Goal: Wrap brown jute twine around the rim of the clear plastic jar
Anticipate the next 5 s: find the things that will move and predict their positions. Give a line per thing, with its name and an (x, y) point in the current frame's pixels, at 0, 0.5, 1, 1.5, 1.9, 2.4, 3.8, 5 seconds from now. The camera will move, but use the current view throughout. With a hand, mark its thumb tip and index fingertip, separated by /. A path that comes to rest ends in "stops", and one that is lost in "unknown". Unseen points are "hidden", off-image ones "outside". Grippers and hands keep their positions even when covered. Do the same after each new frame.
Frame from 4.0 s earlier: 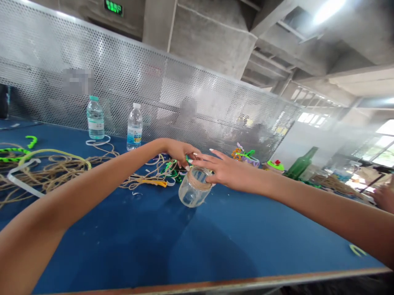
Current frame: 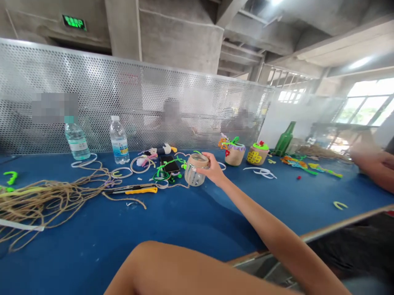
clear plastic jar: (196, 170) (194, 172) (194, 165) (199, 172) (198, 173) (192, 176) (177, 213) (203, 219)
brown jute twine: (197, 164) (195, 165) (194, 161) (199, 165) (197, 165) (191, 167) (185, 192) (188, 194)
right hand: (194, 170)/(202, 154) (191, 171)/(199, 155) (197, 161)/(196, 156) (194, 173)/(202, 154) (198, 169)/(202, 155) (196, 173)/(198, 159) (182, 210)/(189, 161) (198, 211)/(185, 186)

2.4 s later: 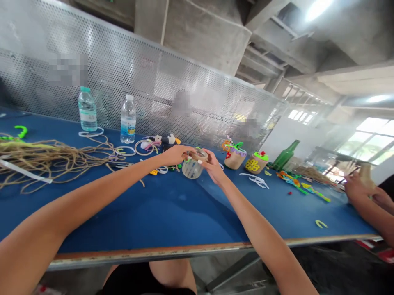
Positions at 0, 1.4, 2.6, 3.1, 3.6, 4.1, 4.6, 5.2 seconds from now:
clear plastic jar: (193, 165) (178, 190) (199, 200) (194, 196) (203, 195) (207, 193) (214, 192) (213, 189)
brown jute twine: (195, 157) (188, 173) (189, 176) (185, 179) (191, 176) (198, 175) (204, 172) (204, 170)
left hand: (194, 158)/(194, 155) (178, 174)/(190, 172) (177, 184)/(194, 181) (176, 187)/(191, 178) (175, 184)/(191, 180) (189, 173)/(203, 171) (196, 172)/(208, 170) (193, 175)/(202, 170)
right hand: (198, 162)/(202, 150) (183, 187)/(196, 148) (196, 192)/(187, 170) (190, 213)/(187, 173) (201, 194)/(196, 171) (211, 178)/(205, 171) (210, 177)/(197, 162) (206, 175)/(198, 167)

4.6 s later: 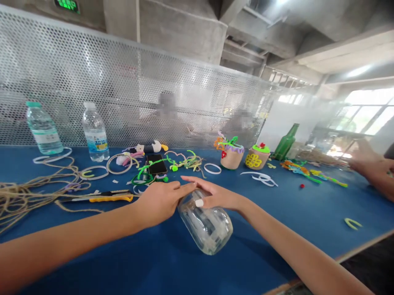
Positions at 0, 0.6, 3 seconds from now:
clear plastic jar: (206, 222) (201, 221) (201, 204)
left hand: (176, 193)/(194, 186) (171, 202)/(184, 191) (167, 198)/(187, 186)
right hand: (195, 203)/(180, 176) (189, 199)/(178, 186) (219, 232)/(194, 180)

